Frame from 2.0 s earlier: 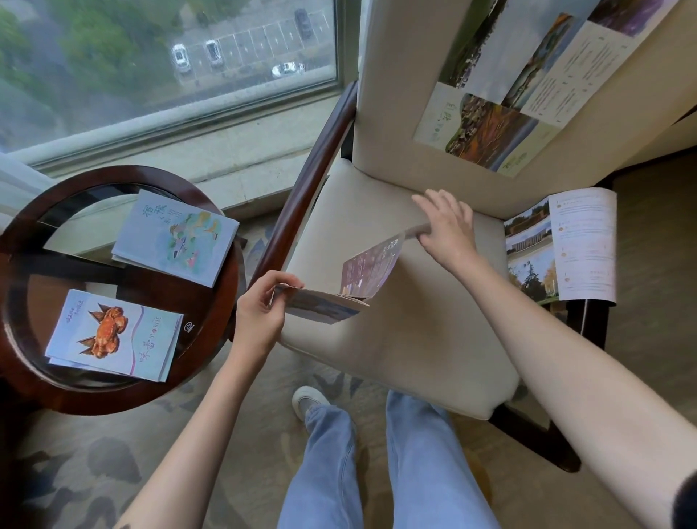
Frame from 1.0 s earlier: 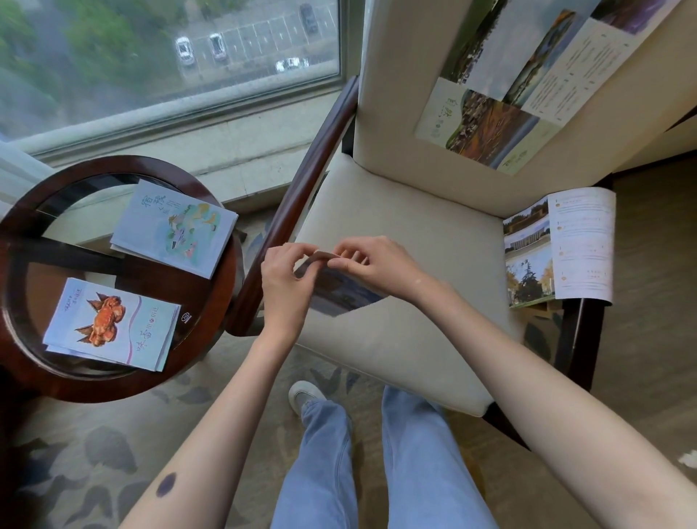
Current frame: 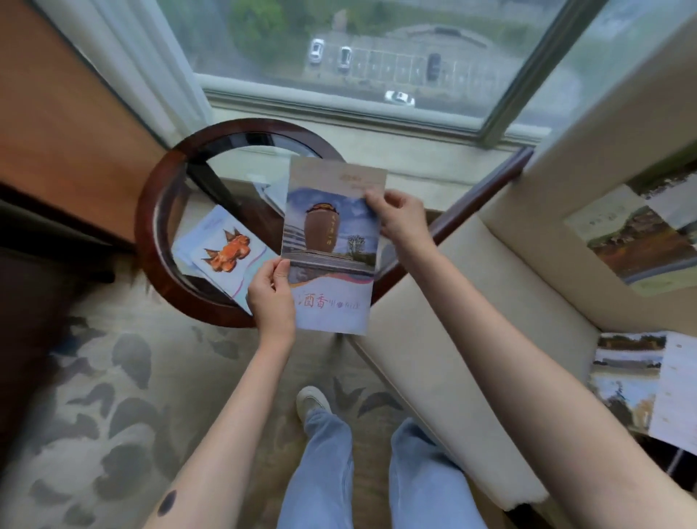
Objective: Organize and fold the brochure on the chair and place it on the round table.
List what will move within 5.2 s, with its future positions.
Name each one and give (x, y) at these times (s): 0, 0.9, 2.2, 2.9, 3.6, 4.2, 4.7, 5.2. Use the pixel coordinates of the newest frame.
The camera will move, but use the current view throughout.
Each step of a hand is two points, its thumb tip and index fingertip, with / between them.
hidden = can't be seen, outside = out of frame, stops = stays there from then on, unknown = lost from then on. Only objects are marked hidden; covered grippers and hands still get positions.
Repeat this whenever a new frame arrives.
brochure with brown jar cover: (331, 245) (241, 266) (254, 267) (225, 257) stops
brochure with red monument cover: (648, 387) (648, 387) (648, 387) (648, 387) (648, 387) (613, 376) (633, 366) (604, 320)
left hand: (281, 262)/(289, 264) (215, 289)/(220, 299) (225, 246)/(222, 225) (294, 238)/(299, 224) (561, 302)/(564, 294) (685, 419)/(645, 389) outside/(640, 366) (621, 318)/(611, 324)
right hand: (363, 193)/(362, 205) (271, 267)/(280, 276) (281, 263)/(288, 267) (302, 229)/(310, 238) outside outside outside outside

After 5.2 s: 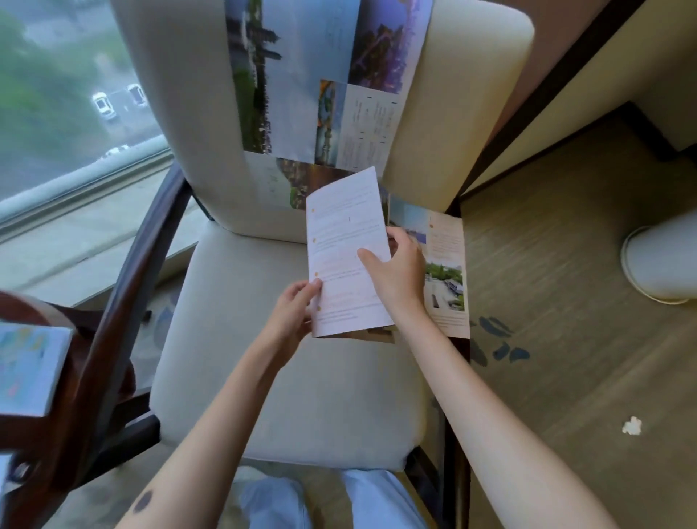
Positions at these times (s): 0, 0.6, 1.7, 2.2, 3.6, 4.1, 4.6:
brochure with red monument cover: (365, 256) (226, 271) (127, 315) (150, 310) (137, 344) (137, 347) (151, 353)
left hand: (318, 281)/(323, 287) (84, 302)/(94, 291) outside outside (107, 403)/(69, 390) (110, 415)/(71, 392) (28, 432)/(29, 424)
right hand: (365, 246)/(378, 229) (263, 306)/(264, 308) (225, 327)/(214, 320) (239, 279)/(232, 276) (143, 385)/(179, 362) (144, 351)/(164, 338) (184, 354)/(187, 345)

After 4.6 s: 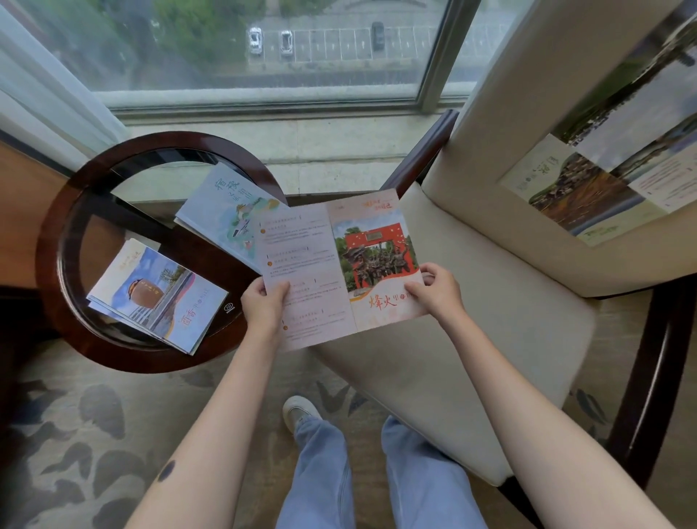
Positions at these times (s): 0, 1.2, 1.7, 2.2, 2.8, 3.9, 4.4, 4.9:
brochure with red monument cover: (341, 267) (312, 212) (319, 179) (346, 183) (379, 246) (356, 246) (350, 255) (352, 242)
left hand: (282, 282)/(283, 276) (258, 237)/(240, 222) (243, 214)/(259, 201) (244, 211)/(275, 203) (335, 246)/(349, 203) (256, 213)/(250, 206) (256, 216)/(249, 201) (319, 221)/(337, 224)
right hand: (407, 283)/(408, 276) (403, 230)/(406, 230) (394, 219)/(395, 205) (413, 213)/(419, 196) (410, 232)/(410, 216) (447, 234)/(449, 226) (416, 245)/(413, 226) (369, 235)/(381, 222)

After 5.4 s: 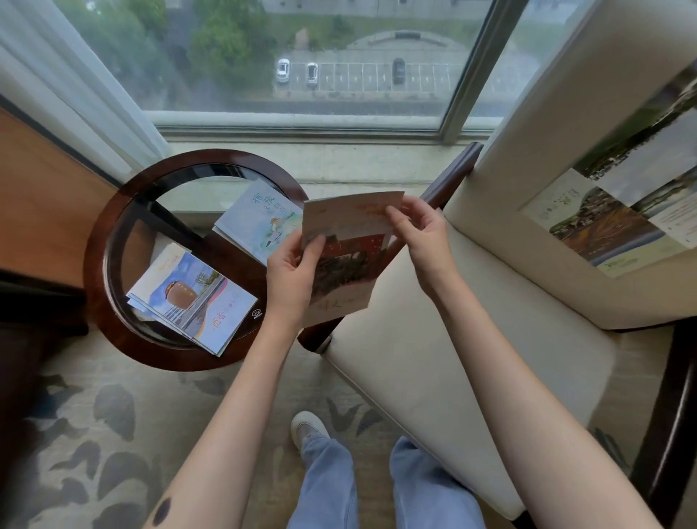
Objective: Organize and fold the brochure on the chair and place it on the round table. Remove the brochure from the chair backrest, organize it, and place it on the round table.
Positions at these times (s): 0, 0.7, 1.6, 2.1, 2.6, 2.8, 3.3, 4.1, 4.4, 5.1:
brochure with red monument cover: (346, 256) (148, 251) (174, 291) (196, 300) (191, 298) (191, 299) (178, 305) stops
brochure with colorful fields cover: (629, 185) (629, 185) (629, 185) (629, 185) (629, 185) (629, 185) (629, 185) (629, 185) outside outside
left hand: (321, 234)/(328, 224) (130, 289)/(142, 307) (211, 318)/(218, 308) (192, 282)/(186, 258) (179, 273)/(165, 247) (190, 258)/(184, 236) (282, 221)/(286, 210) (690, 82)/outside outside outside
right hand: (385, 211)/(382, 200) (225, 265)/(216, 282) (244, 297)/(249, 293) (247, 297)/(251, 289) (241, 294)/(245, 289) (244, 281)/(258, 284) (376, 199)/(384, 190) outside outside outside

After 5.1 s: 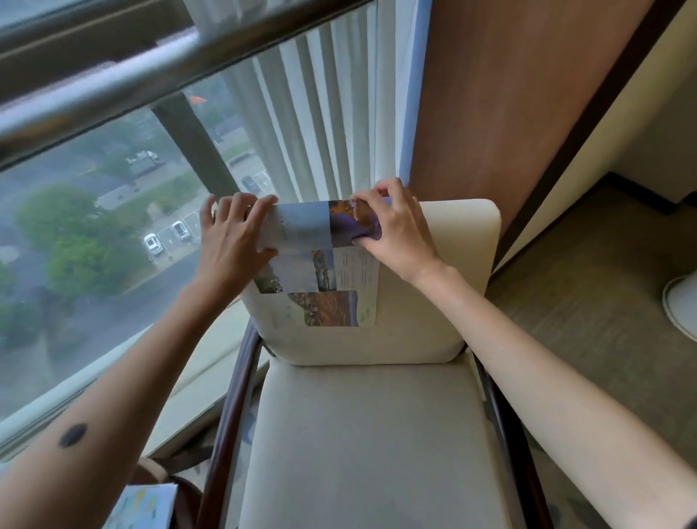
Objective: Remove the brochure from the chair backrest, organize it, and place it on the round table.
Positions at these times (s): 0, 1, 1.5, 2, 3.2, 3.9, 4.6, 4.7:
brochure with colorful fields cover: (318, 256) (93, 506) outside outside outside outside outside outside
left hand: (263, 253)/(259, 199) outside outside outside outside outside outside outside
right hand: (353, 243)/(353, 201) outside outside outside outside outside outside outside

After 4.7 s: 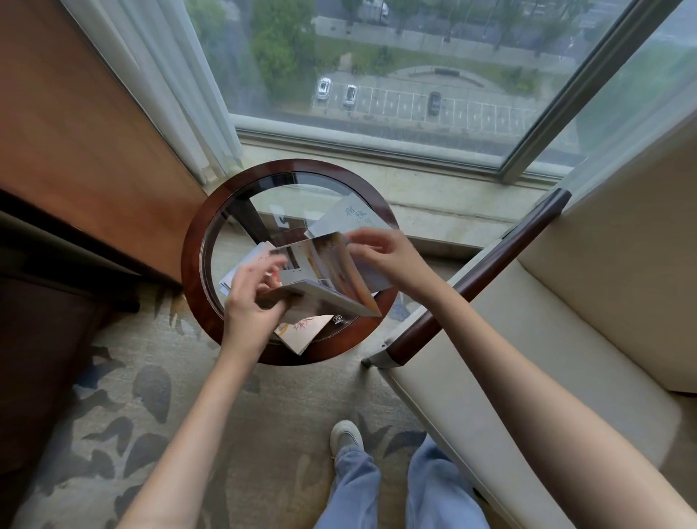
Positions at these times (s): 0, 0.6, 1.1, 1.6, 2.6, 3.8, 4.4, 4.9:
brochure with colorful fields cover: (325, 278) (316, 291) (319, 280) (277, 282) (270, 287) (271, 293) (290, 312) (274, 268)
brochure pile with crab cover: hidden hidden hidden hidden hidden hidden (242, 305) (255, 251)
left hand: (290, 295)/(288, 261) (304, 282)/(311, 276) (272, 296)/(280, 301) (256, 312)/(264, 325) (311, 296)/(308, 274) (263, 315)/(246, 323) (277, 323)/(266, 328) (264, 291)/(254, 281)
right hand: (350, 246)/(339, 243) (318, 265)/(314, 264) (338, 233)/(349, 226) (305, 310)/(308, 305) (317, 289)/(315, 280) (306, 285)/(307, 276) (305, 305)/(320, 287) (300, 266)/(297, 261)

